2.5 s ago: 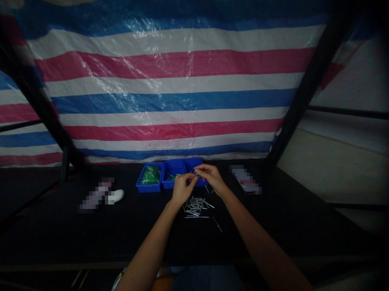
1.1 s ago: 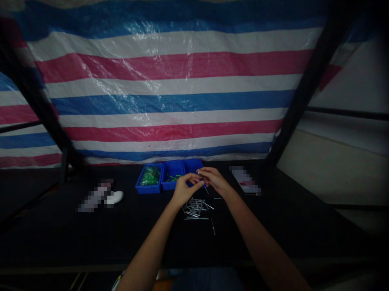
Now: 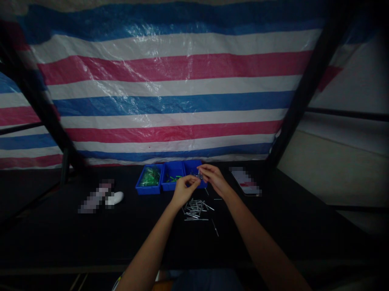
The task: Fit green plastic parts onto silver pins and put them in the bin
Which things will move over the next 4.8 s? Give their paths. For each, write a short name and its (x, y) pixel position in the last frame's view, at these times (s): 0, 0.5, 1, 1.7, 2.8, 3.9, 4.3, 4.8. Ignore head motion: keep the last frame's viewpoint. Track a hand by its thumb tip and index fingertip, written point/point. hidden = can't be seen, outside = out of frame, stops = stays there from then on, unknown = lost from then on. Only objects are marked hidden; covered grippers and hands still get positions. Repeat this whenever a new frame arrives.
left hand: (201, 181)/(201, 183) (198, 179)/(197, 177) (192, 175)/(191, 174) (195, 178)/(196, 177) (204, 191)/(204, 191) (202, 192)/(200, 189) (199, 189)/(197, 188) (196, 194)/(194, 189)
right hand: (200, 170)/(197, 169) (199, 175)/(198, 176) (200, 173)/(199, 173) (201, 171)/(199, 168) (200, 176)/(199, 176) (207, 191)/(210, 191) (211, 192)/(211, 193) (211, 193)/(212, 194)

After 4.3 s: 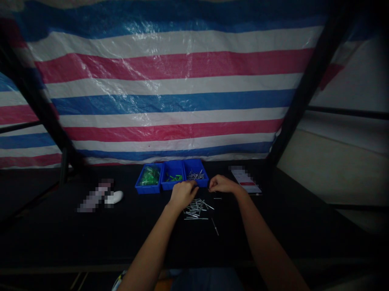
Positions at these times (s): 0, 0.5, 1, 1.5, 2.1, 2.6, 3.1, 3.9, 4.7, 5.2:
silver pin: hidden hidden hidden hidden hidden hidden hidden (199, 195) (200, 178) (195, 177)
left hand: (198, 189)/(196, 187) (196, 193)/(194, 188) (208, 198)/(204, 191) (210, 197)/(208, 191) (196, 183)/(194, 177) (192, 182)/(189, 180) (182, 175)/(178, 170) (176, 177)/(174, 171) (203, 185)/(203, 186) (202, 183)/(202, 189)
right hand: (211, 191)/(210, 192) (211, 192)/(211, 193) (212, 187)/(206, 183) (213, 178)/(209, 174) (211, 191)/(207, 188) (210, 193)/(207, 191) (207, 195)/(203, 194) (200, 196)/(197, 195) (199, 177)/(196, 173) (193, 175)/(191, 171)

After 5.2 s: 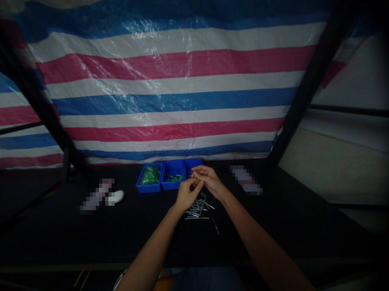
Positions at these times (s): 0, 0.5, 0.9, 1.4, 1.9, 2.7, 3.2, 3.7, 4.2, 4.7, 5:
left hand: (203, 183)/(203, 188) (195, 176)/(199, 182) (190, 173)/(195, 182) (192, 173)/(195, 182) (195, 175)/(199, 181) (197, 175)/(199, 181) (194, 174)/(196, 181) (198, 177)/(199, 181) (198, 177)/(197, 177) (196, 176)/(194, 175) (195, 176)/(193, 175)
right hand: (194, 174)/(192, 171) (197, 173)/(197, 172) (196, 175)/(194, 171) (196, 174)/(194, 173) (196, 175)/(194, 172) (196, 175)/(194, 174) (197, 175)/(194, 177) (197, 173)/(195, 173) (196, 175)/(195, 172) (201, 173)/(200, 172) (201, 174)/(200, 174)

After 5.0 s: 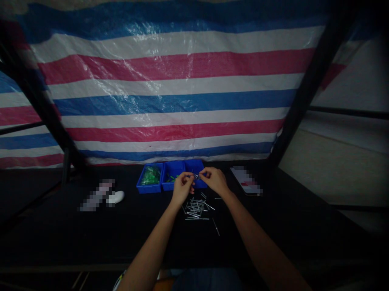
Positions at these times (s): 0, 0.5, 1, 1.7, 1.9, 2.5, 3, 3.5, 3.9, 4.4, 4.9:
silver pin: (218, 198) (218, 198) (218, 198) (218, 198) (218, 198) (218, 198) (218, 198) (216, 198) (216, 197) (214, 193) (200, 172)
left hand: (195, 176)/(194, 175) (195, 177)/(194, 176) (201, 182)/(200, 181) (223, 214)/(221, 201) (223, 212)/(220, 201) (225, 215)/(220, 203) (225, 215)/(223, 203) (222, 211)/(219, 204) (222, 211)/(220, 203) (220, 204)/(221, 198) (197, 176)/(199, 173)
right hand: (202, 175)/(201, 175) (201, 176)/(200, 177) (213, 167)/(211, 166) (213, 166)/(211, 165) (213, 166)/(210, 165) (213, 167)/(210, 165) (213, 167)/(210, 165) (213, 166)/(210, 165) (213, 167)/(211, 165) (213, 166)/(211, 165) (202, 170)/(198, 169)

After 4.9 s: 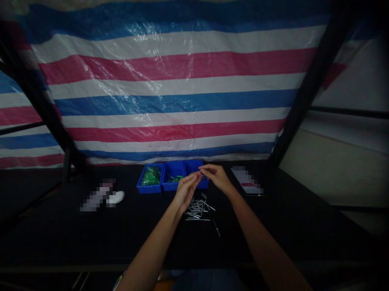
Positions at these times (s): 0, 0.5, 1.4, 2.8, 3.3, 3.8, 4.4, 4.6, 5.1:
left hand: (197, 176)/(199, 173) (187, 172)/(193, 171) (196, 177)/(196, 173) (195, 176)/(197, 173) (188, 172)/(190, 168) (187, 172)/(190, 169) (189, 172)/(192, 170) (201, 181)/(202, 178) (205, 199)/(211, 197)

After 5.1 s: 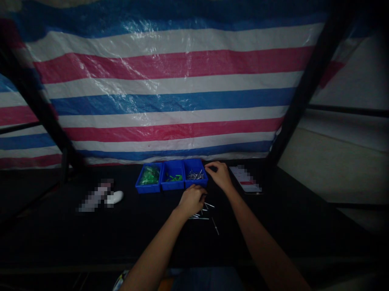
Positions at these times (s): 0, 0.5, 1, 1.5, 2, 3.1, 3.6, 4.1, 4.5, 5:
silver pin: hidden (206, 196) (199, 177) (194, 175) (194, 176) (195, 176) (197, 174) stops
left hand: (204, 197)/(210, 196) (204, 198)/(210, 197) (202, 182)/(201, 176) (195, 177)/(193, 171) (195, 177)/(193, 171) (197, 178)/(196, 175) (198, 177)/(197, 176) stops
right hand: (206, 168)/(205, 167) (206, 169)/(204, 168) (204, 169)/(202, 167) (196, 176)/(194, 174) (195, 178)/(194, 178) (194, 179)/(193, 178) (196, 175)/(195, 173) (198, 171)/(197, 174) stops

